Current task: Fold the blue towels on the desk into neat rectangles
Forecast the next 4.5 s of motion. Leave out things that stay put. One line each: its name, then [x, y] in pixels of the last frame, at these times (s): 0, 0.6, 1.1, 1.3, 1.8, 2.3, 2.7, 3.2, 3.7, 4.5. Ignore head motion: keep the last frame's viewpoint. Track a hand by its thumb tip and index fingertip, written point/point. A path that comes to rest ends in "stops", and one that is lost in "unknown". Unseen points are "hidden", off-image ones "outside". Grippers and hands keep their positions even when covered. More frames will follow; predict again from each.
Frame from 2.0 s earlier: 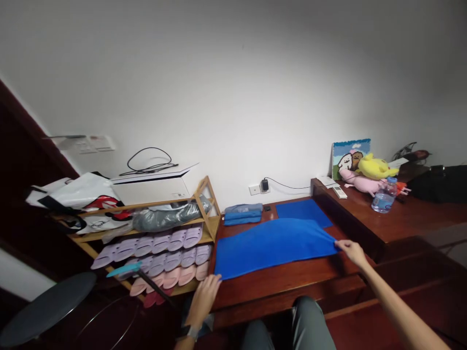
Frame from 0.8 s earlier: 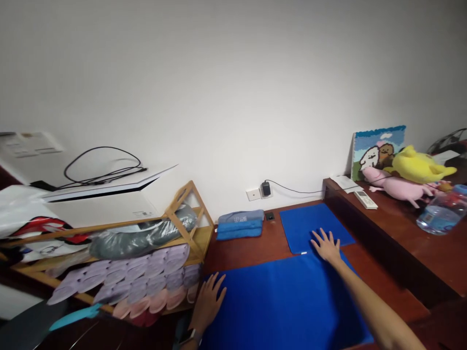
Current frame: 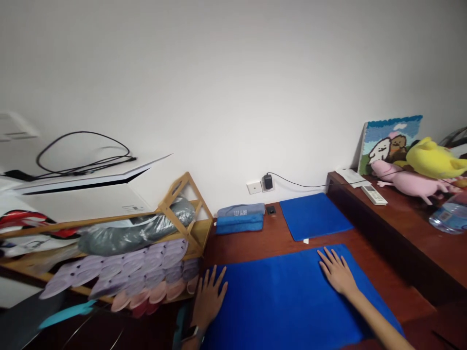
left hand: [224, 283]/[224, 268] [221, 280]/[219, 266] [221, 279]/[219, 265] [221, 278]/[219, 264] [221, 278]/[218, 264] [221, 279]/[214, 266] [221, 278]/[214, 265] [222, 276]/[216, 264] [200, 333]/[197, 341] [211, 330]/[216, 313]
right hand: [320, 260]/[317, 248] [294, 257]/[295, 242] [279, 266]/[281, 251] [328, 253]/[331, 241] [338, 250]/[341, 239] [233, 279]/[237, 262] [314, 255]/[317, 242] [341, 248]/[345, 238] [313, 294]/[310, 274] [269, 306]/[269, 282]

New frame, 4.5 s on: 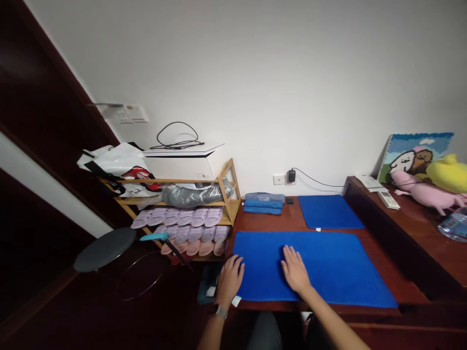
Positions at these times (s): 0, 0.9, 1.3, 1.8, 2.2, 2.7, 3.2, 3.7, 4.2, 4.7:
left hand: [241, 265]/[244, 259] [253, 260]/[254, 249] [248, 239]/[247, 231] [248, 241]/[246, 231] stops
right hand: [283, 261]/[284, 248] [372, 283]/[369, 267] [306, 245]/[306, 236] [335, 239]/[339, 232] [347, 241]/[352, 234] [300, 232]/[299, 224] [317, 240]/[319, 231] [352, 243]/[357, 236] [289, 235]/[289, 226] [350, 242]/[355, 235]

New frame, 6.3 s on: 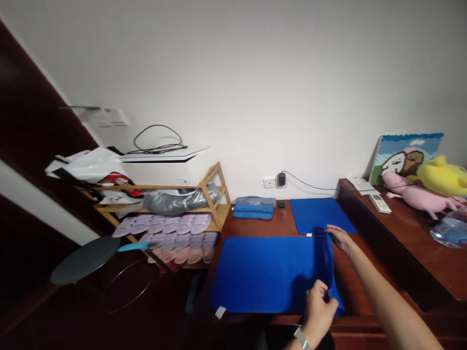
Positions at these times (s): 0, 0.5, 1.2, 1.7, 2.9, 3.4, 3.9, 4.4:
blue towel: [281, 273] [252, 282] [251, 281] [246, 283] [283, 302] [280, 271] [279, 231] [275, 254]
right hand: [324, 229]/[325, 226] [235, 229]/[235, 231] [230, 245]/[225, 244] [234, 236]/[229, 236] [353, 273]/[346, 262] [356, 241]/[352, 231] [337, 207]/[336, 202] [350, 221]/[348, 214]

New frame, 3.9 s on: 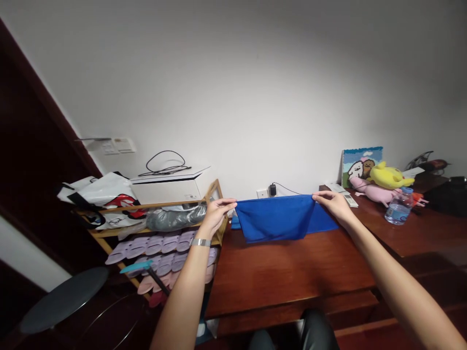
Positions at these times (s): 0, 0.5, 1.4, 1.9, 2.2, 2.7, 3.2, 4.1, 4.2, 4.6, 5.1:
blue towel: [276, 219] [275, 230] [266, 257] [268, 264] [269, 272] [270, 265] stops
left hand: [238, 205]/[234, 201] [233, 211]/[229, 209] [248, 237]/[250, 236] [256, 269]/[254, 258] [259, 277]/[260, 269] [262, 268]/[260, 256] [270, 258]/[269, 247] [249, 253]/[245, 245] [249, 253]/[245, 245] [277, 247]/[275, 238] [250, 251]/[247, 243]
right hand: [311, 196]/[312, 195] [318, 201]/[318, 200] [279, 235]/[278, 232] [278, 265]/[277, 253] [285, 260]/[287, 249] [286, 250]/[287, 241] [288, 247]/[289, 239] stops

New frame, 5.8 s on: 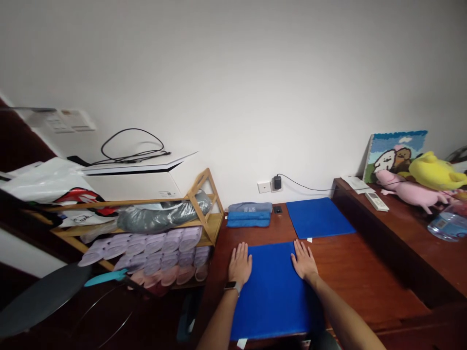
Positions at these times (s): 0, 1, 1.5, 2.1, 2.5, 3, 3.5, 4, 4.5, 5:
left hand: [252, 254]/[251, 241] [246, 253]/[242, 243] [277, 262]/[274, 247] [279, 268]/[275, 253] [248, 273]/[240, 259] [273, 273]/[269, 256] [255, 280]/[248, 265] [249, 282]/[241, 267] [261, 283]/[257, 265] [265, 292]/[259, 274]
right hand: [293, 253]/[295, 240] [292, 251]/[294, 239] [297, 261]/[299, 248] [297, 263]/[297, 250] [297, 266]/[298, 252] [296, 273]/[297, 258] [296, 272]/[298, 258] [298, 289]/[300, 272] stops

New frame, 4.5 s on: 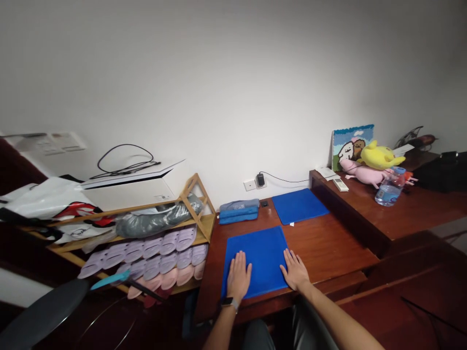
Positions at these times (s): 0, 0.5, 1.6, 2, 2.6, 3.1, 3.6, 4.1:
left hand: [251, 264]/[247, 252] [255, 271]/[250, 259] [282, 264]/[279, 249] [247, 272]/[241, 260] [240, 276]/[233, 263] [276, 262]/[273, 248] [233, 270]/[228, 259] [233, 271]/[226, 259]
right hand: [281, 265]/[284, 251] [282, 266]/[285, 251] [285, 271]/[286, 256] [285, 269]/[287, 255] [282, 264]/[285, 251] [282, 266]/[284, 252] [282, 266]/[285, 252] [277, 247]/[280, 236]

